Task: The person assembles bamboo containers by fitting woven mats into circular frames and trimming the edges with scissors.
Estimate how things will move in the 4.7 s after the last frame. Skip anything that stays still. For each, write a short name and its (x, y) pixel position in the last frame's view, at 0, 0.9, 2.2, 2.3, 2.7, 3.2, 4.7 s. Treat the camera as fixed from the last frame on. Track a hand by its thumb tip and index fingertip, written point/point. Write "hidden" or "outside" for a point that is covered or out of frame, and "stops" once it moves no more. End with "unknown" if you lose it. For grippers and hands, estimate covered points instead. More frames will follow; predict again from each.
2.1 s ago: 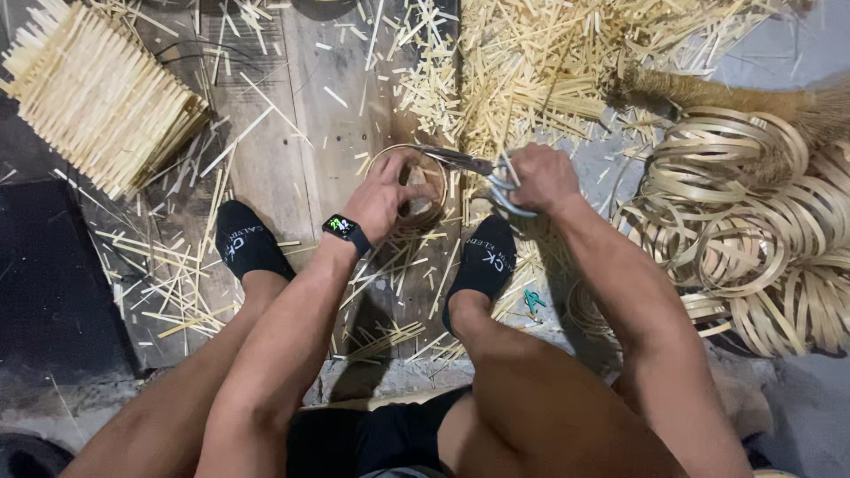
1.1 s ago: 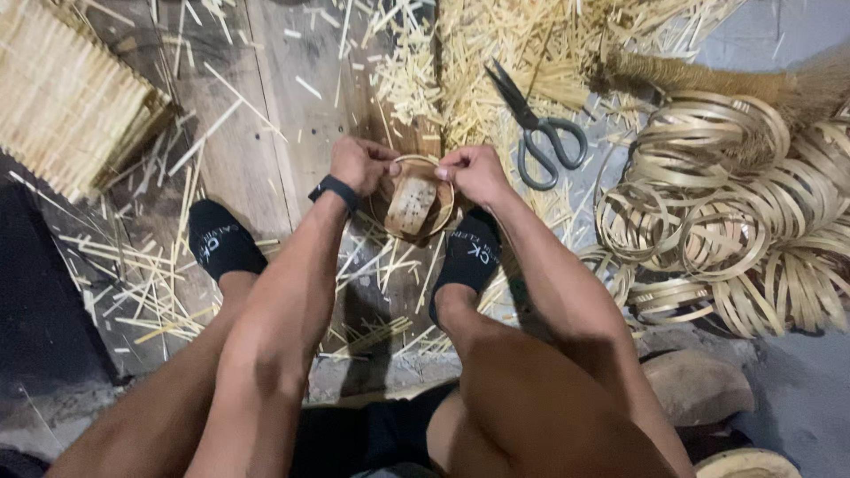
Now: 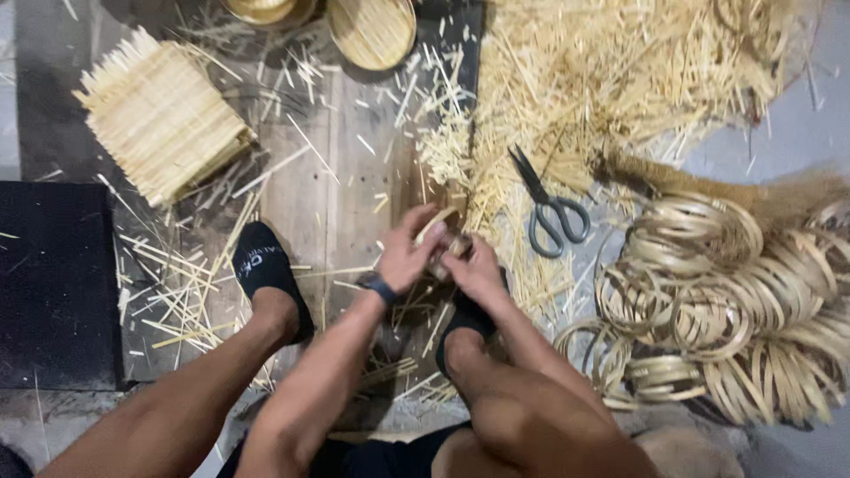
round wooden mold with block handle: (450, 252) (422, 226) (397, 221) (397, 221) (397, 221) hidden hidden
woven bamboo mat: (166, 117) (166, 117) (220, 136) (220, 132) (368, 155) (414, 213) (415, 209)
left hand: (438, 230)/(433, 217) (387, 167)/(387, 165) (247, 188)/(254, 183) (241, 183)/(248, 173) (352, 231)/(362, 233) (383, 220)/(375, 213) (454, 188)/(459, 246)
right hand: (444, 252)/(452, 241) (459, 240)/(459, 218) (447, 227)/(443, 241) (448, 228)/(443, 241) (482, 208)/(463, 208) (446, 226)/(454, 219) (466, 248)/(472, 247)

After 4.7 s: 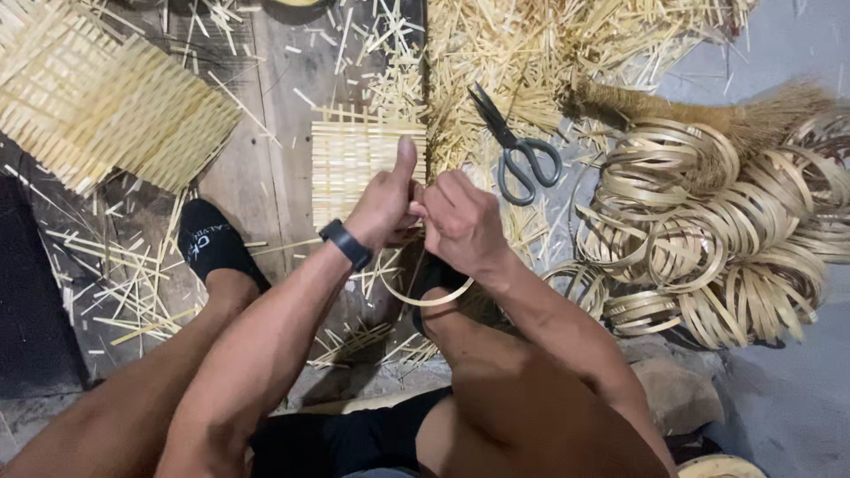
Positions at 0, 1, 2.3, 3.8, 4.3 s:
woven bamboo mat: (364, 169) (364, 169) (364, 169) (381, 180) (389, 186)
thin bamboo ring: (428, 263) (394, 203) (374, 169) (385, 177) (392, 187)
left hand: (403, 141)/(417, 203) (356, 143)/(353, 167) (335, 168)/(327, 160) (379, 126)/(378, 126) (384, 136)/(379, 150)
right hand: (421, 204)/(426, 202) (436, 165)/(435, 189) (416, 161)/(421, 158) (400, 199)/(400, 218) (418, 159)/(426, 171)

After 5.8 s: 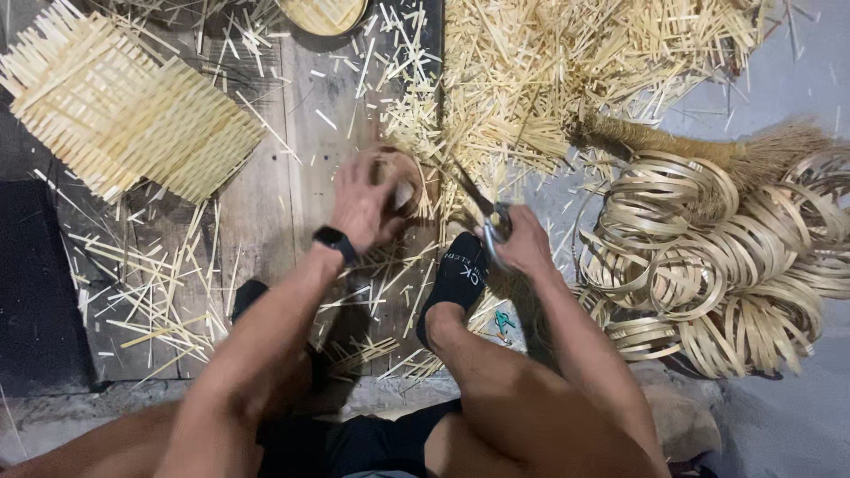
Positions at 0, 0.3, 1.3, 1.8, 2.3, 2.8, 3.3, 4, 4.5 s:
scissors with grey handles: (489, 215) (456, 188) (472, 181) (466, 180) (466, 180) (462, 179) (451, 179) stops
woven bamboo mat: (402, 173) (389, 169) (389, 172) (394, 184) (389, 182) (398, 186) (395, 189) (392, 192) (392, 195)
left hand: (376, 209)/(416, 179) (411, 206)/(375, 156) (406, 207)/(389, 154) (394, 215)/(401, 172) (407, 219)/(403, 176) (396, 223)/(412, 192) (398, 213)/(385, 163) (412, 214)/(405, 179) (410, 221)/(396, 174)
right hand: (479, 231)/(503, 225) (461, 204)/(488, 189) (490, 196)/(502, 185) (488, 199)/(498, 185) (479, 203)/(496, 199) (474, 198)/(491, 181) (468, 197)/(486, 177) (470, 202)/(487, 183) (469, 202)/(490, 192)

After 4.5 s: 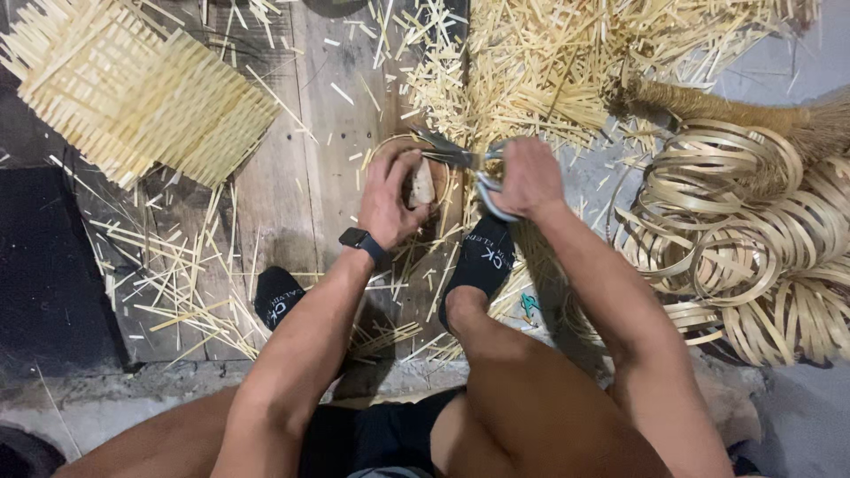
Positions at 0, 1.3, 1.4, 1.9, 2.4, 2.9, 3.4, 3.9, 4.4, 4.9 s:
scissors with grey handles: (473, 161) (544, 133) stops
round wooden mold with block handle: (417, 179) (422, 201) (421, 203) (416, 175) (442, 212) (437, 201) (451, 198) (408, 175) (410, 173) hidden
woven bamboo mat: (409, 173) (423, 189) (423, 191) (415, 176) (433, 185) (415, 158) outside hidden hidden hidden
thin bamboo ring: (408, 174) (423, 189) (423, 191) (415, 176) (433, 185) (415, 158) outside hidden hidden hidden
woven bamboo mat: (202, 109) (202, 109) (202, 109) (202, 109) (202, 109) (202, 109) (202, 109) (202, 109) (210, 98) (399, 171)
left hand: (429, 200)/(413, 149) (415, 154)/(417, 144) (421, 161)/(421, 149) (384, 191)/(393, 191) (406, 196)/(407, 184) (410, 155)/(412, 153) outside (379, 156)/(380, 153) (193, 129)/(172, 153) (363, 173)/(358, 175)
right hand: (491, 178)/(514, 166) (459, 189)/(460, 175) (450, 179)/(452, 177) (444, 192)/(444, 193) (441, 206)/(445, 202) (429, 203)/(439, 184) (460, 202)/(454, 198) (428, 174)/(426, 168) (436, 184)/(435, 182) (443, 175)/(456, 177)

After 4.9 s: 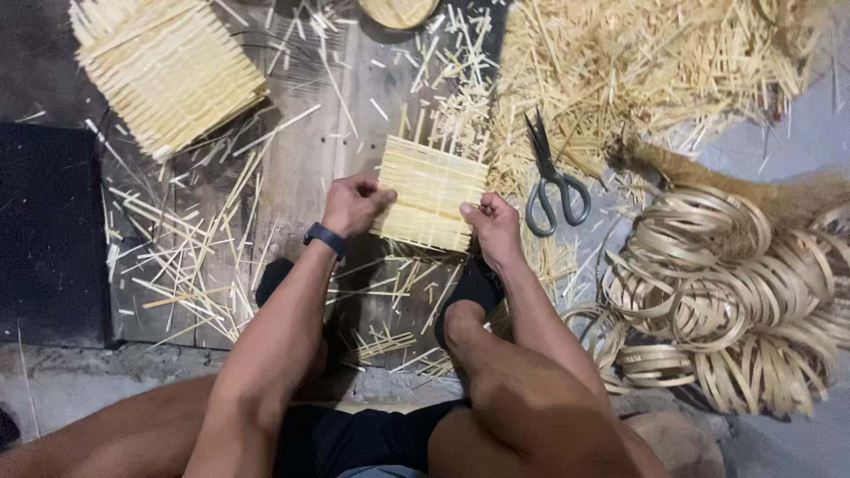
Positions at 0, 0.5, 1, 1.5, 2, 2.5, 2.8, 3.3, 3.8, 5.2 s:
thin bamboo ring: hidden hidden hidden hidden hidden hidden (564, 229) (612, 302) (510, 294) (469, 225)
small bunch of bamboo rings: (594, 339) (594, 339) (594, 339) (582, 325) (608, 192) (588, 197) (610, 213) (601, 200) stops
left hand: (393, 194)/(387, 196) (390, 199)/(382, 202) (321, 193)/(300, 178) (333, 204)/(322, 191) (338, 203)/(330, 194) (347, 168)/(334, 149) (529, 181)/(540, 188) (607, 264)/(605, 273) (516, 164)/(503, 226) (409, 169)/(438, 174)
right hand: (463, 206)/(474, 210) (464, 208)/(469, 203) (583, 320)/(635, 340) (542, 303)/(565, 299) (578, 219)/(580, 211) (616, 238)/(627, 240) (570, 291)/(570, 289) (656, 288)/(673, 282) (519, 230)/(533, 231) (549, 220)/(514, 217)

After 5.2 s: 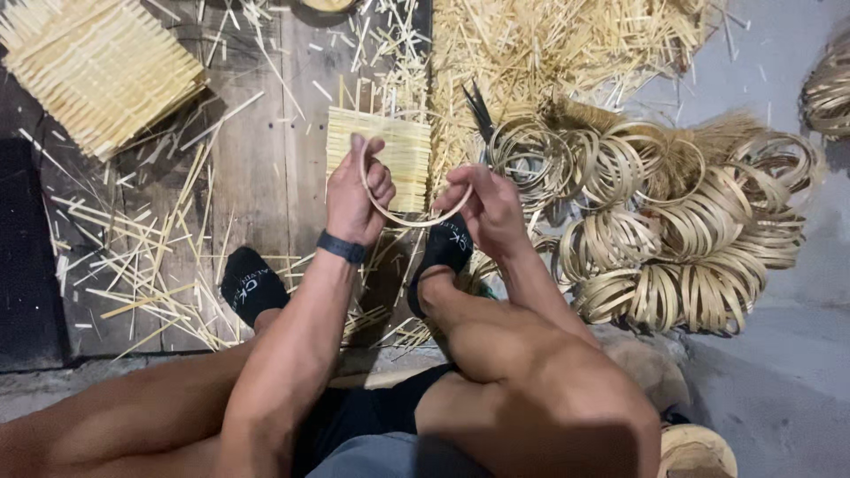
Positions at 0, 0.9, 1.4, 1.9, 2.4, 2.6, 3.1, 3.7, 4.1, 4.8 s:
scissors with grey handles: (486, 126) (486, 126) (486, 126) (486, 126) (486, 126) (486, 126) (486, 126) (486, 126) (501, 125) (491, 150)
woven bamboo mat: (382, 159) (382, 159) (382, 159) (382, 159) (382, 159) (382, 159) (402, 166) (413, 178) (409, 183) (403, 159)
thin bamboo ring: (416, 186) (411, 185) (383, 172) (384, 164) (389, 167) (387, 165) (399, 170) (408, 182) (403, 182) (389, 173)
left hand: (353, 134)/(381, 140) (373, 125)/(374, 133) (344, 161)/(340, 149) (345, 155)/(338, 150) (351, 160)/(339, 152) (349, 158)/(338, 151) (404, 135)/(401, 125) (408, 136)/(404, 136) (417, 166)/(409, 147) (399, 183)/(375, 147)
right hand: (488, 171)/(457, 176) (461, 169)/(460, 169) (420, 165)/(425, 158) (424, 154)/(427, 151) (425, 157)/(430, 154) (425, 162)/(428, 158) (387, 206)/(384, 222) (436, 165)/(439, 171) (495, 130)/(516, 134) (500, 189)/(500, 177)

